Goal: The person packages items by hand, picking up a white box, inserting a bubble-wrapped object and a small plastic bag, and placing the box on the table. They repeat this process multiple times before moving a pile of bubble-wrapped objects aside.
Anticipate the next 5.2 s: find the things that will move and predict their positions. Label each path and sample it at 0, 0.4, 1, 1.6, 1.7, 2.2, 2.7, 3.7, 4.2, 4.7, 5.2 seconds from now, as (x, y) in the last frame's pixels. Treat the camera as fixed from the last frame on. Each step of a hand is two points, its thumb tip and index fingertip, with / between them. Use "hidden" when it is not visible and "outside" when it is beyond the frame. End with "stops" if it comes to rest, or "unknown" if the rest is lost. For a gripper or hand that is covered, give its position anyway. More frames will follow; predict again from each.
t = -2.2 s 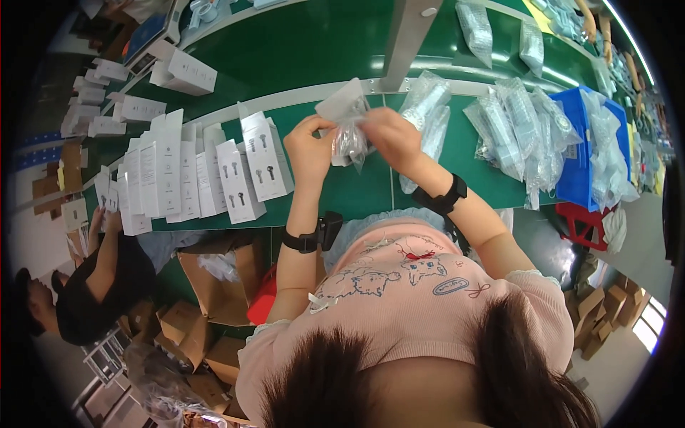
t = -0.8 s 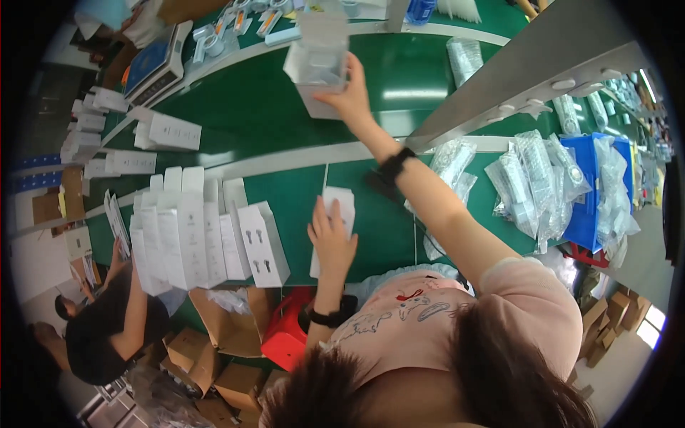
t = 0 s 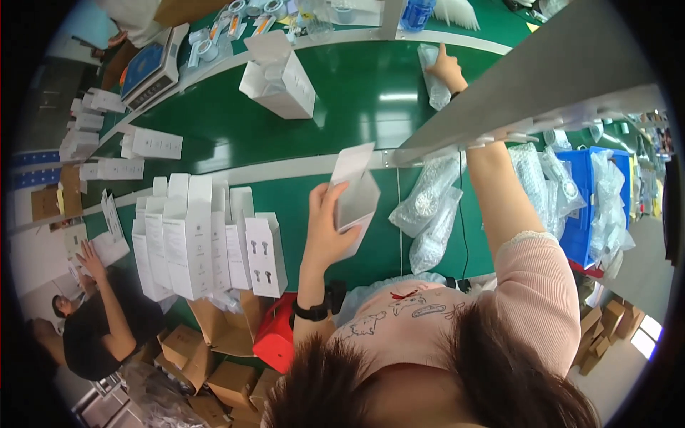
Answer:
white carton: (354, 201) (376, 202) (366, 226) (366, 268) (367, 273) (367, 276) (366, 283) (307, 125) (238, 146) stops
white carton: (265, 255) (265, 255) (265, 255) (265, 255) (265, 255) (265, 255) (265, 255) (316, 254) (304, 236) (316, 191) (352, 193)
bubble-wrapped handheld fan: (435, 77) (488, 178) (416, 274) (386, 321) (383, 325) (368, 302) (364, 300) (312, 119) (268, 102) stops
bubble-wrapped handheld fan: hidden hidden hidden hidden hidden hidden hidden (493, 131) (484, 136) (478, 204) (478, 237)
small clear plastic bag: hidden hidden hidden (473, 226) (457, 235) (392, 234) (414, 247) (315, 116) hidden hidden hidden
left hand: (357, 227)/(343, 183) (388, 224)/(356, 205) (378, 245)/(339, 234) (370, 259)/(340, 249) (368, 257)/(347, 255) (362, 258)/(358, 248) (354, 252)/(351, 247) (336, 257)/(328, 224) (315, 225)/(290, 196) (334, 208)/(296, 188) (369, 220)/(336, 202)
right hand: (426, 62)/(441, 42) (514, 163)/(512, 140) (405, 255)/(398, 244) (480, 220)/(480, 213) (450, 244)/(452, 233) (406, 241)/(395, 238) (424, 240)/(420, 232) (309, 143)/(333, 85) (443, 146)/(442, 132) (462, 164)/(459, 125) (417, 82)/(432, 58)

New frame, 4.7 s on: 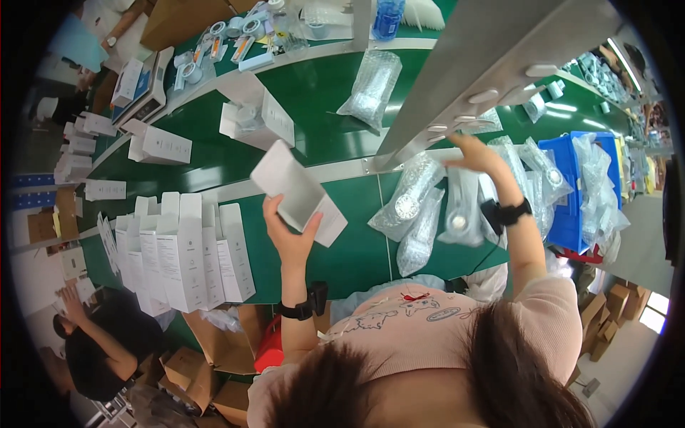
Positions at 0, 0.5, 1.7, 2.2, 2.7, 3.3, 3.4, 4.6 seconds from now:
white carton: (301, 198) (335, 200) (327, 220) (330, 226) (327, 224) (236, 140) stops
white carton: hidden hidden hidden hidden hidden (228, 265) (228, 265) (341, 246)
bubble-wrapped handheld fan: (461, 203) (467, 226) stops
bubble-wrapped handheld fan: (371, 88) (387, 98) (336, 231) (337, 241) (329, 232) stops
bubble-wrapped handheld fan: hidden hidden (491, 90) (491, 90) (491, 90) (491, 90) (491, 90) (366, 110)
small clear plastic bag: hidden hidden hidden (489, 149) (390, 222) (336, 239) (336, 239) hidden
left hand: (319, 214)/(282, 196) (354, 225)/(321, 208) (345, 239)/(302, 228) (335, 240)/(321, 229) (320, 226)/(309, 227) (274, 237)/(256, 221) (258, 239)/(236, 225) (341, 236)/(321, 213)
right hand: (445, 167)/(442, 129) (398, 90)/(413, 65) (484, 151)/(480, 144) (492, 155)/(489, 151) (418, 213)/(418, 211) (351, 252)/(334, 209) (350, 248)/(339, 199) (355, 79)/(377, 67)

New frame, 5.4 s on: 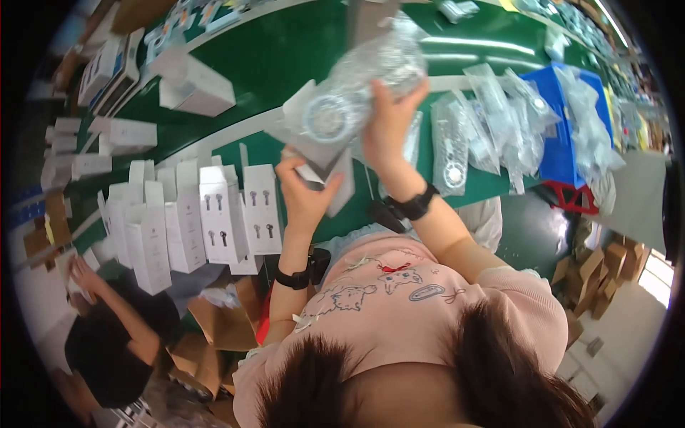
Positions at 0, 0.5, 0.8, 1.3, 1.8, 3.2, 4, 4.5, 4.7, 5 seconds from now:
white carton: (321, 155) (311, 138) (311, 159) (307, 158) (304, 153) (189, 90) stops
white carton: (261, 209) (261, 209) (261, 209) (261, 209) (261, 209) (266, 175) (268, 183) (302, 174) (297, 154) (305, 174)
bubble-wrapped handheld fan: (353, 91) (313, 138) (313, 159) (315, 152) hidden (229, 72) hidden hidden hidden hidden
bubble-wrapped handheld fan: (391, 24) (391, 24) (391, 24) (391, 24) (391, 24) (295, 38) (289, 88) (317, 128) (299, 148) (312, 181)
small clear plastic bag: hidden hidden (485, 81) (475, 83) (313, 174) (233, 77) hidden hidden hidden hidden
left hand: (340, 178)/(306, 157) (331, 171)/(288, 164) (327, 188)/(287, 176) (310, 173)/(299, 172) (302, 162)/(293, 162) (293, 189)/(268, 158) (298, 188)/(254, 174) (332, 184)/(296, 168) (328, 179)/(274, 171) (319, 197)/(277, 186)
right hand: (379, 85)/(418, 68) (371, 133)/(358, 114) (480, 101)/(475, 95) (470, 100)/(467, 91) (352, 152)/(330, 154) (279, 60)/(271, 22) (284, 69)/(299, 27) (334, 157)/(330, 115) (373, 156)/(359, 137) (466, 93)/(460, 80)

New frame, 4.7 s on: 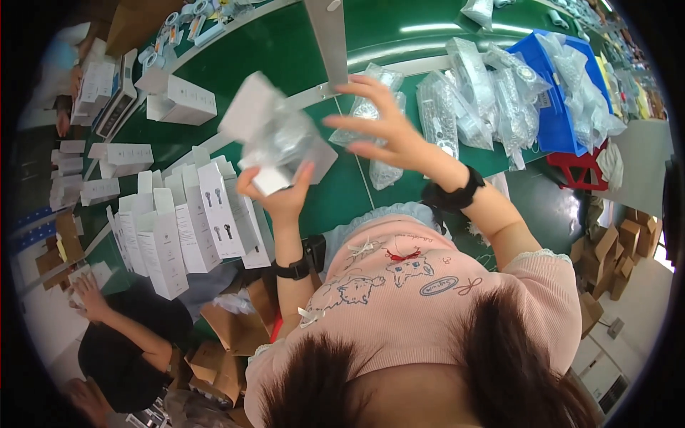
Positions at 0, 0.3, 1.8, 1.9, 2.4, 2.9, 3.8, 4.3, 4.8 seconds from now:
white carton: (278, 139) (292, 164) (251, 75) (242, 59) (99, 172) stops
white carton: (221, 209) (221, 209) (228, 189) (239, 175) (265, 126) (288, 110) (283, 130) (290, 162) (291, 156)
bubble-wrapped handheld fan: (285, 137) (303, 169) (245, 75) (235, 57) (227, 61) hidden hidden hidden hidden
bubble-wrapped handheld fan: hidden (390, 22) (390, 22) (390, 22) (390, 22) (376, 32) (306, 129) (292, 164) (290, 164)
small clear plastic bag: hidden (461, 52) (251, 82) (239, 65) (229, 69) hidden hidden hidden hidden
left hand: (316, 164)/(262, 161) (313, 186)/(269, 178) (258, 201)/(200, 186) (269, 197)/(206, 186) (291, 152)/(249, 134) (310, 140)/(275, 116) (329, 158)/(285, 159) (311, 183)/(270, 179) (306, 183)/(292, 175)
right hand: (353, 134)/(335, 115) (451, 71)/(443, 59) (257, 103)/(258, 49) (243, 83)/(250, 35) (409, 36)/(413, 37) (372, 32)/(384, 10) (321, 141)/(310, 117) (500, 120)/(500, 115) (504, 111)/(504, 110)

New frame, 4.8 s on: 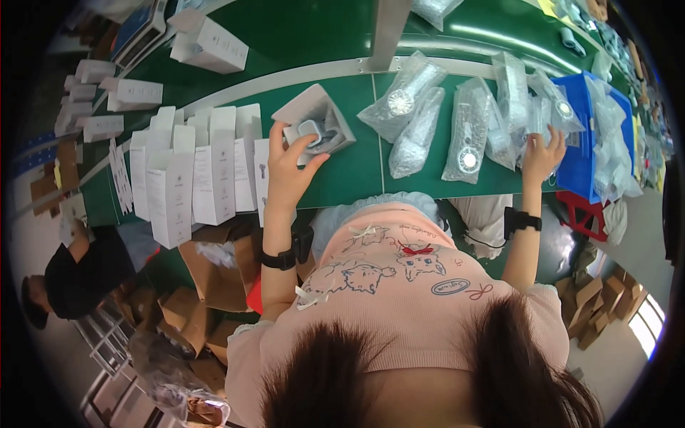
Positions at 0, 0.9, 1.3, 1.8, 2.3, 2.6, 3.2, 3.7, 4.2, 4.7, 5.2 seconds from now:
white carton: (315, 124) (306, 132) (261, 32) (224, 26) stops
white carton: (262, 180) (262, 180) (296, 165) (295, 143) (334, 73) (327, 85) (311, 123) (310, 138) (310, 133) (297, 127) outside
white carton: hidden hidden hidden hidden hidden hidden hidden hidden (253, 136) (253, 136) (295, 106)
bubble-wrapped handheld fan: (314, 132) (295, 139) (259, 35) (216, 15) (216, 15) hidden hidden hidden hidden hidden hidden
bubble-wrapped handheld fan: (435, 10) (435, 10) (435, 10) (435, 10) (394, 2) (438, 49) (319, 124) (319, 140) (324, 128) (317, 131) outside
small clear plastic bag: (538, 134) (328, 144) (277, 45) hidden hidden hidden hidden hidden hidden hidden hidden
small clear plastic bag: hidden hidden hidden hidden hidden hidden hidden (532, 186) (323, 165) (320, 145) (283, 2)
left hand: (322, 154)/(310, 143) (287, 138)/(266, 123) (322, 162)/(312, 129) (309, 140)/(285, 109) (350, 120)/(324, 83) (345, 128)/(306, 107) (331, 153)/(291, 141) (321, 164)/(281, 147) (307, 142)/(299, 141) (262, 148)/(236, 136) (337, 139)/(316, 98)
right hand: (534, 138)/(534, 137) (343, 149)/(327, 111) (276, 64)/(296, 9) (403, 64)/(389, 55) outside (472, 37)/(452, 26) (463, 120)/(457, 102) (529, 187)/(539, 189) (366, 163)/(355, 156) (333, 154)/(328, 84) (285, 21)/outside

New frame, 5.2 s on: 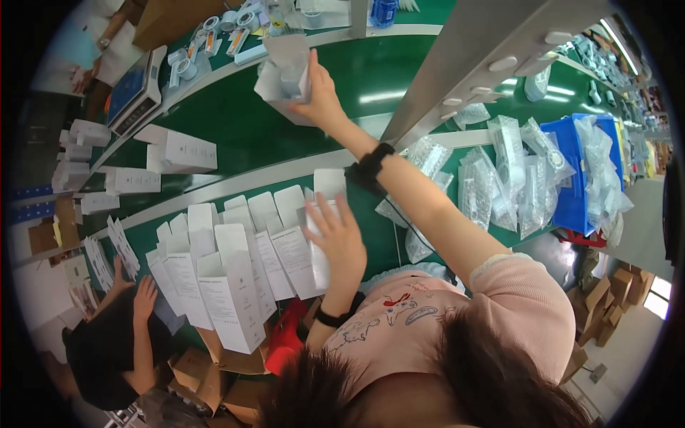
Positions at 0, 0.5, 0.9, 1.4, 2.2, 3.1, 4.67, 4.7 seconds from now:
white carton: (287, 83) (267, 111) (267, 111) (267, 111) (267, 111) (267, 111) hidden hidden
white carton: (329, 219) (351, 216) (350, 204) (344, 207) (360, 239) (361, 235) (271, 120) (271, 120)
bubble-wrapped handheld fan: (290, 80) (266, 99) hidden hidden hidden hidden hidden hidden
bubble-wrapped handheld fan: (471, 113) (471, 113) (460, 118) (380, 208) (357, 239) (362, 228) (267, 117) (267, 117)
small clear plastic bag: hidden hidden hidden hidden hidden (368, 257) (269, 133) (269, 133)
left hand: (358, 231)/(337, 196) (350, 214)/(329, 192) (360, 223)/(324, 188) (367, 223)/(325, 217) (361, 254)/(328, 245) (347, 231)/(340, 236) (338, 232)/(295, 202) (344, 229)/(304, 198)
right hand: (295, 111)/(317, 57) (434, 91)/(432, 83) (466, 95)/(474, 74) (374, 217)/(403, 195) (520, 205)/(517, 195) (385, 249)/(386, 245) (444, 56)/(448, 48) (443, 57)/(449, 49)

